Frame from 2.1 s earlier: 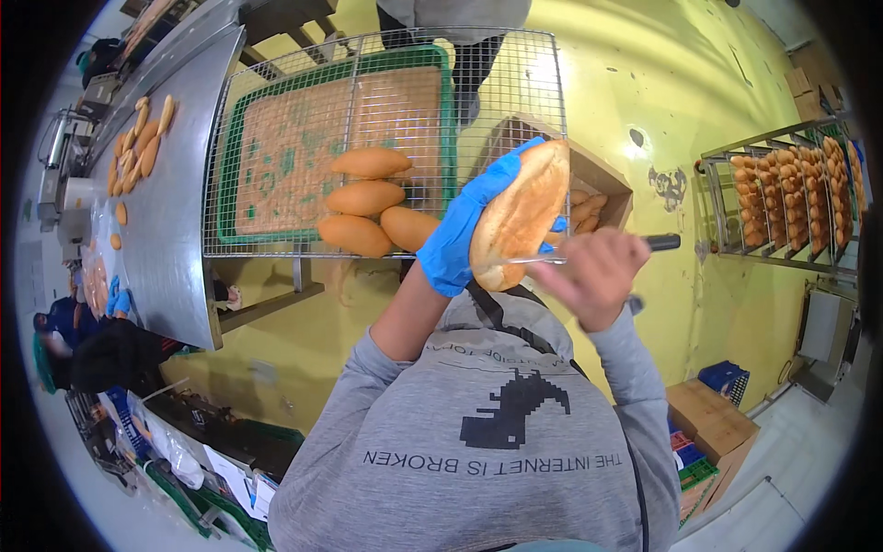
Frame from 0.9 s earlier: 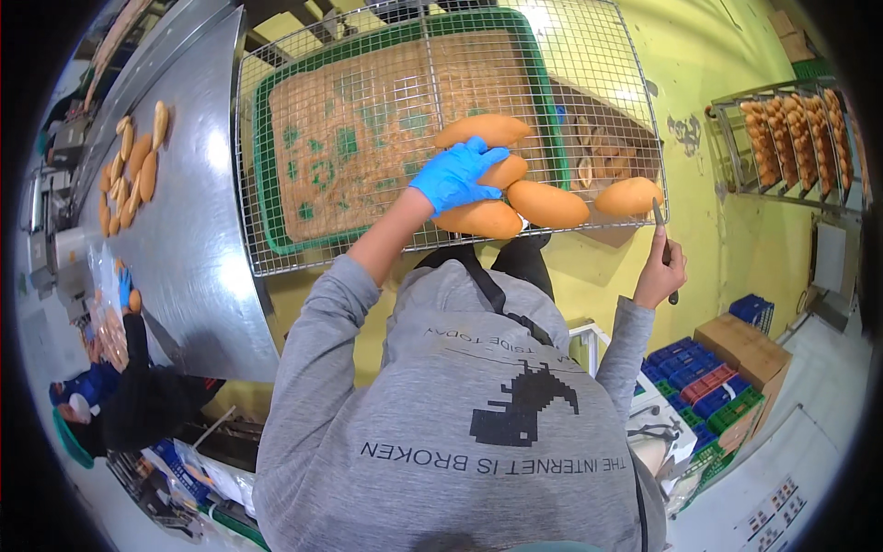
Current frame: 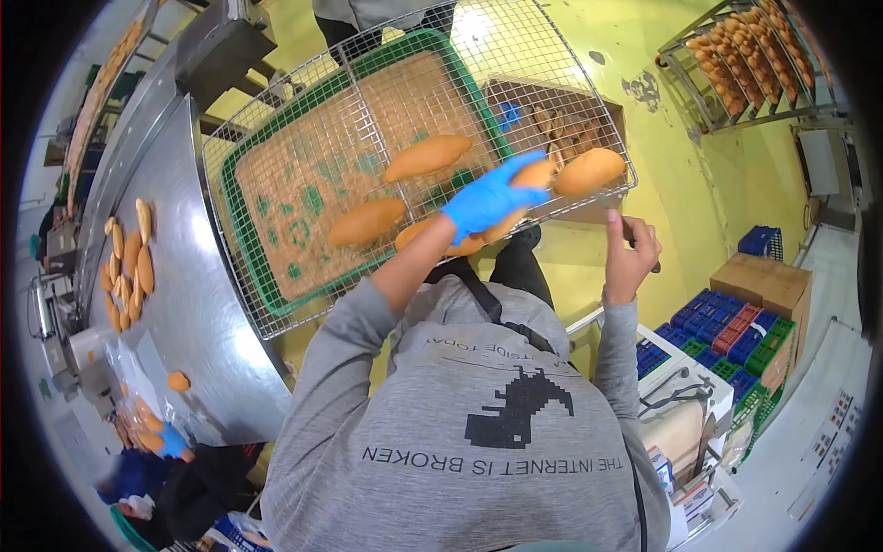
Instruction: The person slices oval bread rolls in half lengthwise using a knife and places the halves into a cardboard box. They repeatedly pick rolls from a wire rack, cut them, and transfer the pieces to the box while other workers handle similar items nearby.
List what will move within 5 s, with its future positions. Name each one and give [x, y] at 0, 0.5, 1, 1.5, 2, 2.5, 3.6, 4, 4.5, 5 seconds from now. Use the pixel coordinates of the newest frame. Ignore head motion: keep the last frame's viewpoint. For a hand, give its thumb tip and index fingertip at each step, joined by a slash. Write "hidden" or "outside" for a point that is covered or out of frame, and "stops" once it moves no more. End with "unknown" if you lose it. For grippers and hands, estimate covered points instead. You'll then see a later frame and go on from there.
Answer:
black-handled knife: [635, 241] [608, 235] [631, 187] [631, 186] [586, 234] [659, 209] [715, 205] [697, 151] [702, 164] [672, 170]
oval bread roll: [426, 157] [426, 157] [426, 157] [426, 157] [426, 157] [426, 157] [426, 157] [426, 157] [426, 157] [573, 81]
oval bread roll: [433, 239] [433, 239] [433, 239] [433, 239] [433, 239] [433, 239] [433, 239] [570, 163] [645, 111] hidden
oval bread roll: [521, 190] [479, 215] [476, 233] [468, 244] [474, 226] [225, 269] [179, 293] stops
oval bread roll: [589, 171] [589, 171] [589, 171] [589, 171] [589, 171] [589, 171] [656, 107] hidden hidden hidden
left hand: [534, 188]/[539, 159] [456, 162]/[499, 140] [449, 176]/[500, 157] [445, 223]/[495, 166] [466, 197]/[491, 148] [187, 291]/[175, 290] [650, 138]/[643, 93] [617, 128]/[603, 116] [593, 98]/[577, 63] [562, 99]/[531, 71]
right hand: [602, 216]/[611, 225] [557, 220]/[579, 218] [583, 163]/[607, 174] [581, 163]/[602, 169] [525, 222]/[556, 224] [654, 198]/[651, 215] [713, 195]/[707, 210] [697, 149]/[693, 163] [703, 161]/[698, 175] [670, 168]/[667, 179]

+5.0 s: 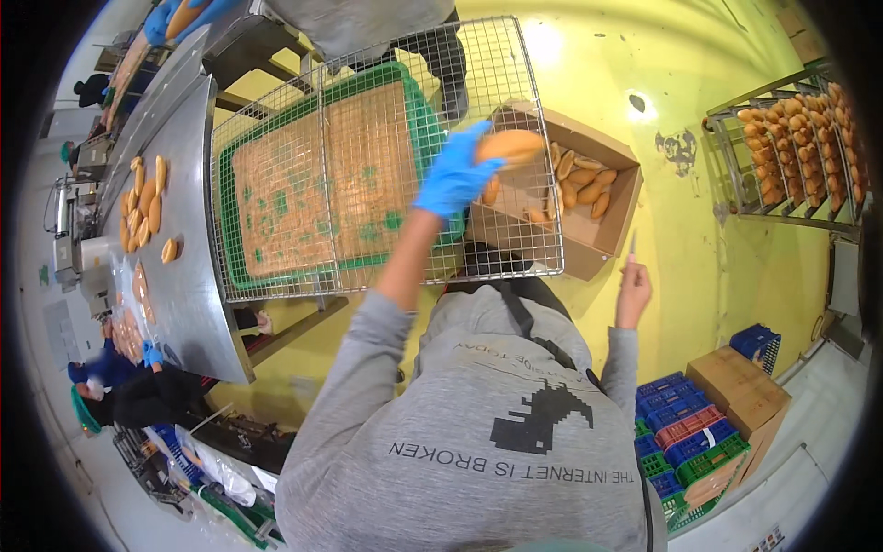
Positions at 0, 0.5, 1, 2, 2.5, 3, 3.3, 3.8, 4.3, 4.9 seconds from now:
black-handled knife: [632, 262] [562, 249] [618, 266] [834, 276] hidden hidden hidden [860, 290] [834, 298] [821, 273]
wire mesh tray: [356, 168] [367, 162] [466, 172] [795, 188] hidden hidden hidden hidden hidden hidden
left hand: [494, 165]/[475, 126] [280, 246]/[278, 267] [352, 294]/[342, 286] [704, 301]/[682, 266] unknown
right hand: [629, 260]/[623, 270] [549, 223]/[547, 229] [636, 235]/[625, 223] [844, 259]/[845, 248] unknown

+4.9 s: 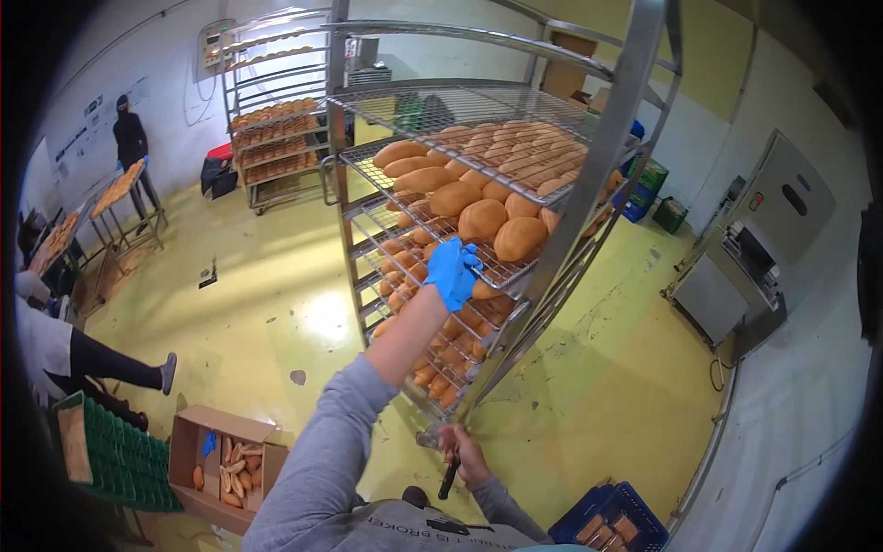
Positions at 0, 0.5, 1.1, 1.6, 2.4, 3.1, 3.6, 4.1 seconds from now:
black-handled knife: [454, 462] hidden hidden hidden hidden hidden [144, 537] hidden
wire mesh tray: [490, 190] [377, 245] [167, 445] [124, 501] [95, 469] [77, 442] stops
oval bread roll: [520, 237] [307, 387] outside outside hidden hidden hidden hidden
oval bread roll: [481, 221] [251, 341] hidden hidden hidden hidden hidden hidden
oval bread roll: [455, 197] [247, 299] [119, 506] hidden hidden hidden hidden hidden
left hand: [456, 240]/[460, 242] [194, 368]/[211, 390] unknown
right hand: [456, 424]/[440, 431] [390, 215]/[373, 217] [171, 277]/[163, 285] [121, 462]/[124, 471] [139, 453]/[139, 456] [116, 452]/[116, 454] [142, 524]/[140, 524] unknown

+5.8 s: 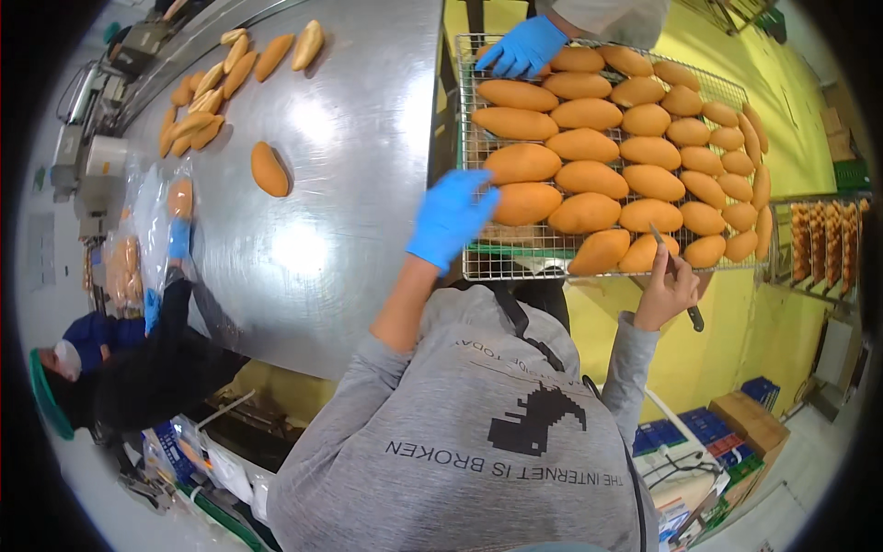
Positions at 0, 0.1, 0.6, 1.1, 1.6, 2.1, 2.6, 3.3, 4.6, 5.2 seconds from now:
black-handled knife: [675, 276] [670, 264] [656, 252] [575, 182] [659, 234] [722, 214] [751, 213] [712, 224] [644, 194] [670, 248]
oval bread roll: [269, 168] [231, 185] [231, 185] [231, 185] hidden hidden hidden hidden hidden hidden
oval bread roll: [524, 203] [523, 203] [532, 201] [487, 304] [635, 324] [730, 293] [753, 293] [694, 362] [528, 313] [554, 290]
left hand: [479, 191]/[466, 169] [524, 228]/[518, 203] [538, 224]/[547, 184] [466, 252]/[501, 229] [575, 274]/[599, 232] [694, 228]/[690, 203] [725, 230]/[716, 209] [622, 322]/[657, 257] [487, 214]/[536, 188] [548, 193]/[584, 176]
right hand: [661, 248]/[666, 258] [652, 237]/[657, 247] [637, 229]/[644, 235] [551, 182]/[559, 181] [632, 249]/[642, 236] [699, 215]/[712, 214] [729, 204]/[740, 211] [688, 223]/[705, 215] [581, 194]/[631, 184] [607, 222]/[650, 232]

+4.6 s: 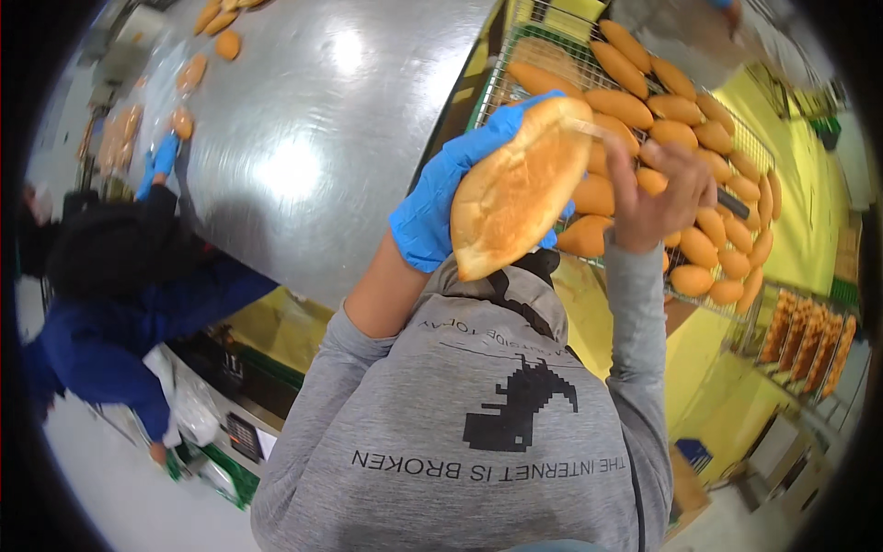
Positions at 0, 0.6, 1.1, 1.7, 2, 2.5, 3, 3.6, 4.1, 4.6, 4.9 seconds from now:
black-handled knife: [660, 163] [671, 230] [634, 226] [631, 233] [634, 234] [669, 308] [641, 313] [636, 323] [629, 317] [550, 225] [629, 245]
oval bread roll: [520, 186] [544, 193] [558, 201] [560, 200] [561, 203] [361, 93] [250, 65] stops
oval bread roll: [535, 124] [535, 124] [535, 124] [535, 124] [535, 124] [535, 124] [535, 124] [535, 124] [520, 124] [546, 148] [545, 142]
left hand: [501, 110]/[555, 120] [568, 115]/[604, 129] [570, 108]/[609, 121] [569, 110]/[604, 125] [571, 124]/[602, 138] [391, 78]/[380, 57] [594, 176]/[603, 157] [570, 106]/[583, 90] [544, 151]/[560, 131] [552, 99]/[587, 113] [560, 98]/[592, 111]
right hand: [597, 144]/[650, 147] [614, 184]/[656, 206] [581, 182]/[625, 199] [592, 199]/[623, 213] [596, 204]/[624, 218] [668, 267]/[670, 285] [640, 281]/[641, 303] [639, 295]/[635, 316] [631, 284]/[630, 303] [530, 211]/[567, 219] [575, 207]/[609, 223]

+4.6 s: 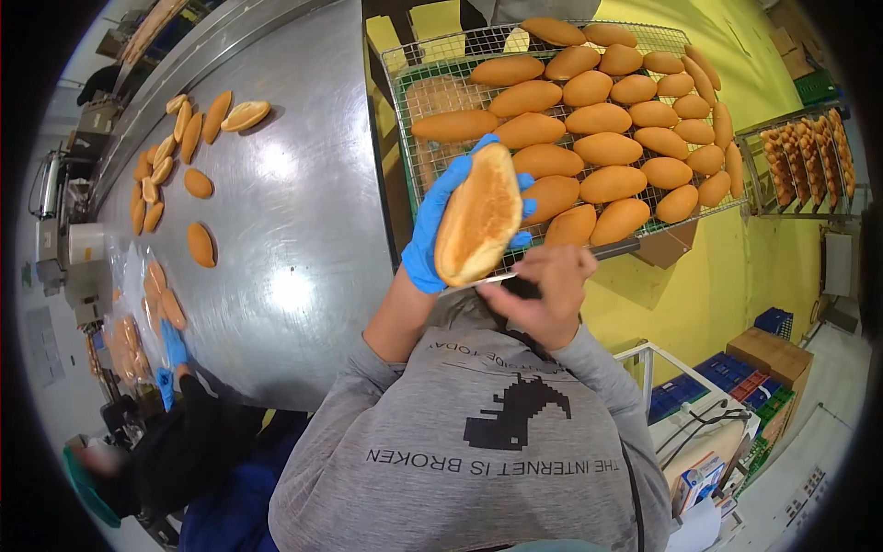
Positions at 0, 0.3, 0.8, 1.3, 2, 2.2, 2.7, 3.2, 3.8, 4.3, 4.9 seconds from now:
black-handled knife: [521, 275] [597, 249] [594, 224] [554, 232] [552, 251] [546, 272] [601, 197] [603, 227] [500, 225] [481, 256] [458, 282]
oval bread roll: [479, 215] [473, 229] [490, 224] [494, 235] [487, 219] [489, 215] [494, 223] [386, 198] [188, 219] stops
left hand: [458, 161]/[496, 145] [462, 169]/[498, 150] [478, 172]/[511, 150] [489, 187]/[511, 155] [467, 166]/[501, 148] [460, 166]/[506, 150] [469, 170]/[509, 154] [364, 196]/[357, 172] [336, 247]/[318, 234] [332, 245]/[316, 231] [322, 251]/[308, 238]
right hand: [499, 272]/[533, 261] [533, 244]/[569, 241] [535, 228]/[570, 222] [529, 220]/[568, 219] [511, 257]/[554, 245] [500, 276]/[540, 262] [539, 207]/[573, 201] [568, 202]/[591, 212] [516, 183]/[497, 212] [469, 239]/[467, 253] [460, 269]/[450, 280]

